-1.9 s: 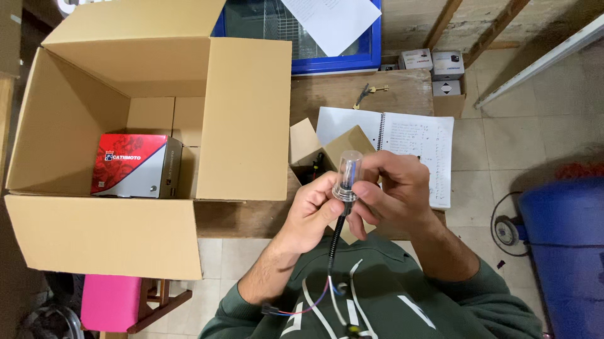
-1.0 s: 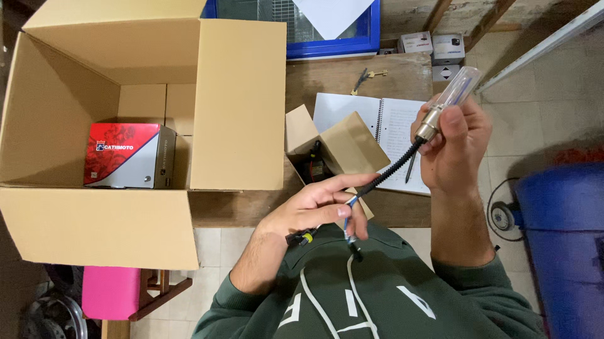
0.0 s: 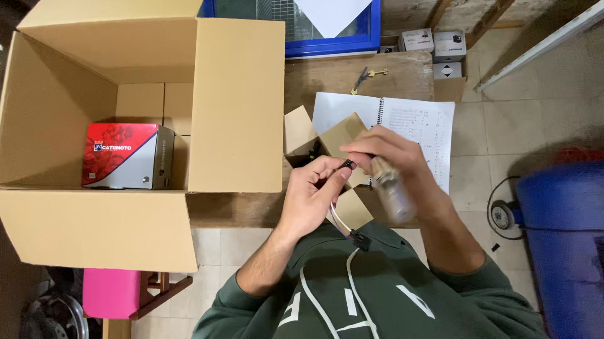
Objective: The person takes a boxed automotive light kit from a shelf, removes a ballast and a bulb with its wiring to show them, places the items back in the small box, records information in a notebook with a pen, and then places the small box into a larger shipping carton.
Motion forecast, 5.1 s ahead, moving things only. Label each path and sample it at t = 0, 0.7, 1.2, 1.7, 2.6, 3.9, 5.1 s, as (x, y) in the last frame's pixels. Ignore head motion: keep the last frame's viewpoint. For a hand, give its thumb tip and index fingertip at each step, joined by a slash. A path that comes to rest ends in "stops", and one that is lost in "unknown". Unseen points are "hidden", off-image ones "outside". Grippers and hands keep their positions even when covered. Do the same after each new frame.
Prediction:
xenon bulb with wiring: (385, 177) (425, 153) (383, 161) (446, 135) (452, 95) (243, 182) (336, 226)
left hand: (346, 171)/(352, 167) (359, 179)/(361, 166) (369, 210)/(367, 203) (346, 193)/(348, 181) (336, 197)/(358, 166) (208, 205)/(228, 204) (325, 229)/(327, 225)
right hand: (350, 155)/(347, 154) (383, 157)/(367, 165) (376, 196)/(374, 205) (413, 141)/(395, 147) (418, 97)/(404, 112) (316, 171)/(321, 174) (324, 168)/(328, 170)

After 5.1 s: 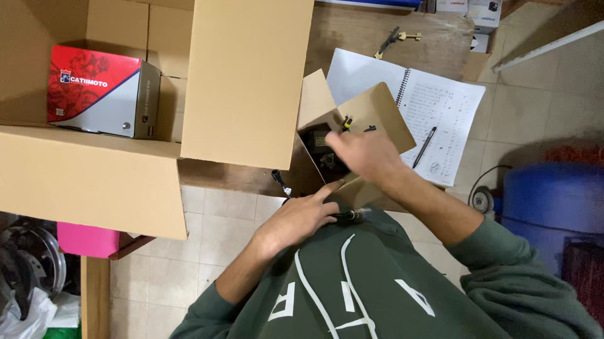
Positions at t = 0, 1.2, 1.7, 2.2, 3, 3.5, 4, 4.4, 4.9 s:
xenon bulb with wiring: (347, 216) (348, 213) (353, 175) (327, 140) (389, 200) (427, 188) (408, 170) (418, 170) (371, 158)
black plug adapter with cables: hidden (372, 160) (349, 173) (361, 173) (454, 224) (475, 212) (452, 179) (445, 177) (393, 170)
left hand: (336, 218)/(337, 213) (334, 212)/(334, 208) (326, 173)/(381, 196) (364, 189)/(374, 186) (383, 224)/(375, 223) (368, 207)/(370, 201) (343, 160)/(328, 128) (305, 148)/(327, 136) (339, 155)/(347, 133)
right hand: (339, 146)/(343, 148) (383, 167)/(373, 151) (473, 295)/(481, 276) (409, 276)/(395, 231) (481, 232)/(432, 217) (493, 222)/(463, 199) (469, 175)/(440, 151) (459, 188)/(441, 162) (391, 178)/(388, 162)

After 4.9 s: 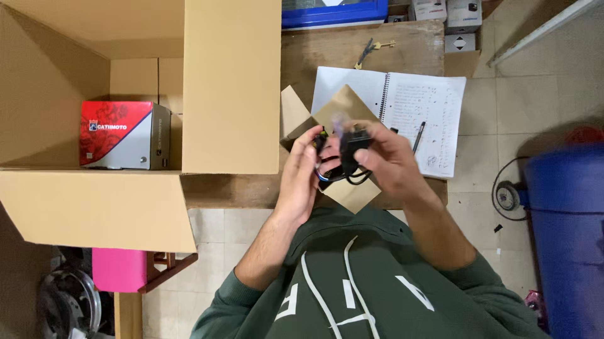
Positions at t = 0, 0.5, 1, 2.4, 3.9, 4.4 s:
xenon bulb with wiring: (338, 146) (326, 144) (324, 147) hidden hidden hidden
black plug adapter with cables: (354, 151) (345, 154) (348, 154) (416, 154) (379, 99) (380, 112)
left hand: (311, 149)/(319, 130) (322, 144)/(319, 123) (332, 142)/(330, 125) (320, 175)/(317, 185) (340, 200)/(355, 190) (326, 183)/(345, 189)
right hand: (352, 157)/(349, 144) (345, 155)/(335, 150) (354, 153)/(340, 139) (428, 150)/(407, 152) (372, 111)/(381, 89) (368, 114)/(378, 93)

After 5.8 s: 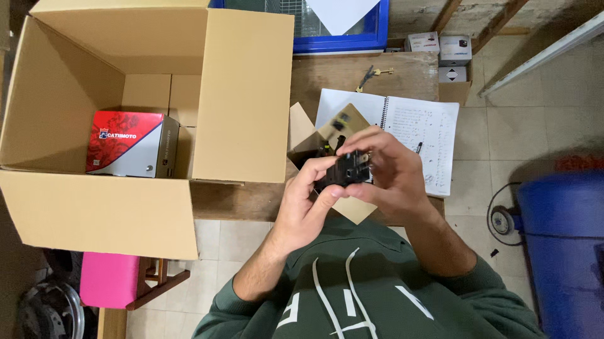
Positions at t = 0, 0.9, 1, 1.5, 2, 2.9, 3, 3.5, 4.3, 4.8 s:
black plug adapter with cables: (346, 170) (343, 177) (342, 176) (338, 179) (347, 178) (349, 176) (351, 180) (390, 143) (322, 159) hidden
left hand: (337, 184)/(340, 159) (343, 190)/(338, 160) (343, 188)/(340, 158) (342, 191)/(331, 182) (345, 181)/(344, 187) (346, 172)/(344, 181) (332, 171)/(346, 179) (356, 204)/(353, 192) (318, 195)/(305, 169) (316, 200)/(311, 172)
right hand: (349, 188)/(350, 151) (352, 195)/(356, 157) (352, 192)/(354, 152) (352, 181)/(349, 175) (358, 169)/(350, 175) (357, 170)/(345, 171) (369, 164)/(350, 173) (421, 120)/(376, 133) (320, 168)/(331, 149) (323, 166)/(327, 152)

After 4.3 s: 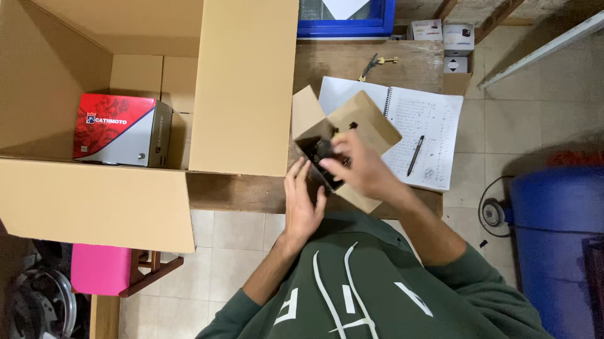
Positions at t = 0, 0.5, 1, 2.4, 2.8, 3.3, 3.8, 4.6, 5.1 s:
black Xenon HID kit box: (335, 153) (332, 157) (341, 155) (345, 158) (349, 153) (343, 154) (338, 153) (334, 151) (350, 128)
left hand: (320, 189)/(309, 162) (318, 194)/(314, 164) (316, 196)/(317, 187) (331, 167)/(303, 132) (342, 168)/(347, 146) (321, 164)/(316, 132) (310, 163)/(315, 146) (323, 162)/(315, 137) (312, 160)/(308, 162)
right hand: (325, 161)/(336, 142) (326, 159)/(331, 145) (321, 183)/(324, 181) (349, 145)/(350, 128) (370, 157)/(382, 132) (343, 173)/(360, 126) (316, 190)/(317, 151) (323, 191)/(322, 146) (350, 144)/(379, 107)

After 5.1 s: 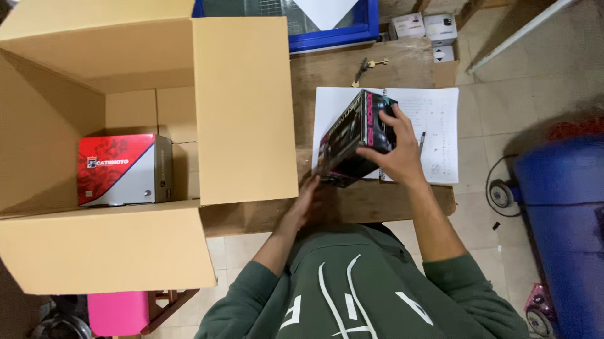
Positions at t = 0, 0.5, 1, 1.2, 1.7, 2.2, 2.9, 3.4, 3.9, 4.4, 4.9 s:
black Xenon HID kit box: (355, 138) (373, 162) (376, 174) (398, 159) (418, 183) (377, 159) (389, 169) (404, 183) (381, 158) (397, 121) (413, 130)
left hand: (318, 173)/(314, 174) (355, 197)/(330, 194) (356, 204)/(328, 198) (377, 209)/(356, 194) (421, 215)/(388, 166) (342, 173)/(303, 154) (347, 212)/(309, 141) (336, 174)/(368, 186) (328, 172)/(360, 176) (313, 161)/(349, 150) (351, 152)/(379, 167)
right hand: (356, 154)/(380, 113) (412, 141)/(421, 127) (417, 153)/(417, 145) (464, 131)/(447, 134) (470, 139)/(430, 135) (451, 146)/(409, 125) (433, 201)/(428, 124) (486, 161)/(442, 142) (450, 135)/(428, 81) (455, 90)/(457, 89) (451, 115)/(479, 94)

